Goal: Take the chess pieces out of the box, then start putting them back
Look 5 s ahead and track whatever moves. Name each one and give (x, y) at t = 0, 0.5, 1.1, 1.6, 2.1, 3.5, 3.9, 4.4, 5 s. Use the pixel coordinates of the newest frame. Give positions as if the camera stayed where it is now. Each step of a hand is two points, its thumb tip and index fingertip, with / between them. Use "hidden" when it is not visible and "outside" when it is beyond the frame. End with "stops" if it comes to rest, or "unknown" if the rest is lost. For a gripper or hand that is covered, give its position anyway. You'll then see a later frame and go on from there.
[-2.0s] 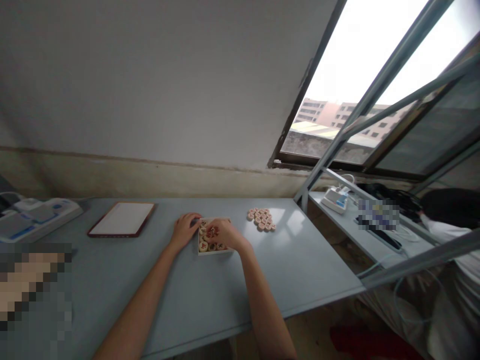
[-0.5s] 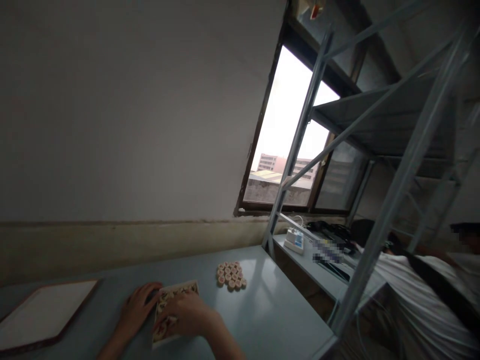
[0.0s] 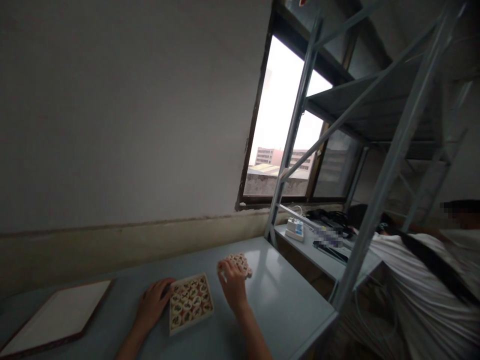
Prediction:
square plastic chess box: (191, 303) (186, 307) (184, 305) (184, 305) (186, 298) (178, 306) (177, 307) (181, 312) (180, 313)
round wooden chess piece: (223, 273) (228, 281) (232, 277) (234, 281) hidden hidden hidden hidden hidden
left hand: (170, 288)/(173, 283) (169, 288)/(173, 284) (166, 285)/(168, 284) (166, 285)/(170, 283) (166, 286)/(170, 284) (155, 302)/(168, 283) (156, 302)/(170, 284) (162, 301)/(175, 287) (161, 303)/(175, 286)
right hand: (222, 273)/(218, 269) (231, 275)/(226, 271) (234, 274)/(231, 270) (235, 279)/(231, 272) unknown

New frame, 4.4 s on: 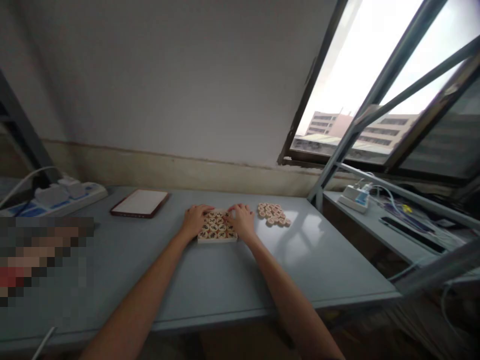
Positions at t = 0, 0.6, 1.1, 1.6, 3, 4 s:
round wooden chess piece: hidden (229, 214) (229, 216) (245, 208) hidden hidden
round wooden chess piece: hidden hidden hidden (231, 221) (231, 220) (259, 208)
right hand: (227, 214)/(230, 211) (228, 213)/(231, 211) (229, 213)/(229, 214) (243, 204)/(241, 204) (227, 221)/(230, 217) (258, 199)/(264, 192)

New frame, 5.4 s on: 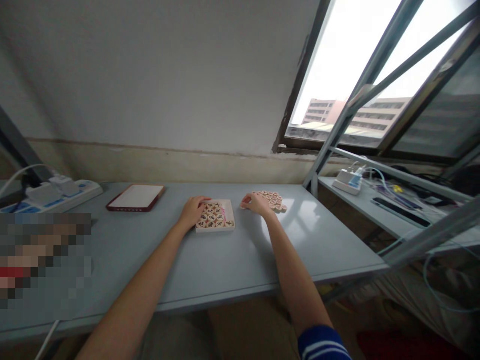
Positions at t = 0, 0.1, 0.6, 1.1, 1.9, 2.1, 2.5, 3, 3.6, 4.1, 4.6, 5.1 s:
round wooden chess piece: (229, 223) (229, 223) (229, 223) (228, 222) (248, 210) (249, 209) (255, 202) hidden hidden hidden hidden hidden
round wooden chess piece: hidden hidden hidden hidden hidden hidden hidden (220, 207) (222, 206) (249, 196) hidden hidden
right hand: (242, 204)/(243, 203) (244, 204)/(246, 203) (258, 196)/(258, 192) (230, 225)/(227, 219) (248, 210)/(249, 206) (248, 210)/(248, 204) (252, 196)/(250, 195) (236, 204)/(227, 203) (224, 212)/(218, 208) (250, 196)/(250, 195) (238, 198)/(234, 194) (223, 213)/(222, 208)

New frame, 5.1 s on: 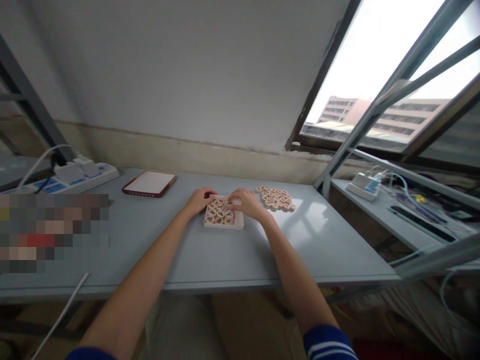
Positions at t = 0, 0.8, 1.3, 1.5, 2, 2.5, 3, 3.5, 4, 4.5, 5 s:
square plastic chess box: (224, 213) (225, 213) (223, 213) (224, 212) (224, 212) (224, 214) (224, 212) (222, 212) (223, 212) (227, 224) (226, 223)
round wooden chess piece: (229, 213) (229, 213) (228, 212) (253, 196) hidden hidden hidden hidden hidden hidden hidden
round wooden chess piece: hidden hidden hidden (228, 221) (228, 221) (230, 221) (229, 217) (236, 207) (261, 201) hidden hidden
round wooden chess piece: hidden hidden hidden hidden hidden hidden hidden hidden (220, 201) (224, 206) (233, 203)
right hand: (230, 206)/(229, 201) (235, 216)/(228, 209) (233, 215)/(229, 207) (251, 201)/(250, 195) (240, 208)/(235, 203) (235, 224)/(225, 219) (231, 220)/(228, 210) (235, 211)/(235, 205) (257, 205)/(259, 202) (225, 206)/(221, 200) (233, 202)/(232, 196)

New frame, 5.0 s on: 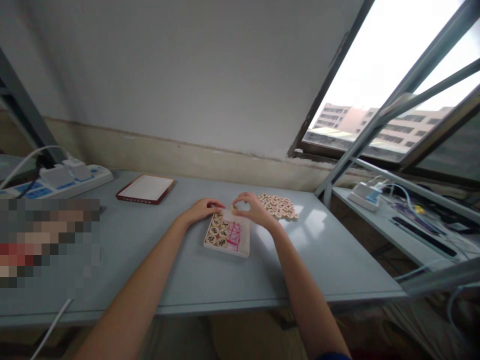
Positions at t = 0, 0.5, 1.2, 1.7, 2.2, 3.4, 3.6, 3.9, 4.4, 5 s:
round wooden chess piece: (235, 211) (249, 197) (259, 199) hidden hidden hidden hidden hidden hidden hidden
round wooden chess piece: hidden hidden (225, 223) (223, 221) (225, 221) (269, 195) (267, 194) (270, 198) hidden hidden
right hand: (236, 211)/(235, 204) (251, 199)/(249, 194) (255, 200)/(254, 197) (227, 223)/(219, 218) (230, 228)/(224, 221) (272, 194)/(271, 188) (269, 196)/(267, 190) (272, 197)/(270, 195) (230, 238)/(221, 228) (227, 233)/(222, 226)

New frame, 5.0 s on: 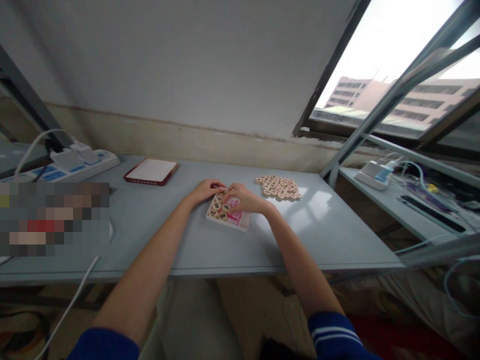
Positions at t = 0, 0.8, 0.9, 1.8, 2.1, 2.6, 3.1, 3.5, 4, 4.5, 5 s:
square plastic chess box: (229, 211) (224, 210) (223, 210) (226, 207) (226, 206) (226, 215) (226, 213) (227, 212) (227, 213) (227, 217) (226, 221)
round wooden chess piece: hidden (221, 197) (225, 195) (261, 187) hidden hidden hidden hidden hidden hidden hidden
round wooden chess piece: hidden hidden hidden (221, 192) (221, 192) (224, 195) (261, 189) (256, 179) hidden hidden hidden
left hand: (225, 190)/(226, 189) (225, 189)/(226, 189) (224, 189)/(226, 189) (223, 187)/(224, 187) (223, 187)/(224, 187) (223, 191)/(226, 188) (223, 191)/(226, 189) (223, 191)/(225, 190) (223, 192)/(224, 191) (223, 193)/(227, 193) (219, 197)/(224, 196)
right hand: (230, 211)/(224, 204) (249, 194)/(236, 190) (241, 199)/(227, 197) (260, 192)/(259, 185) (251, 186)/(249, 179) (226, 201)/(222, 193) (258, 194)/(259, 190) (252, 180)/(253, 178) (249, 177)/(248, 169) (223, 207)/(220, 194) (220, 213)/(217, 205)

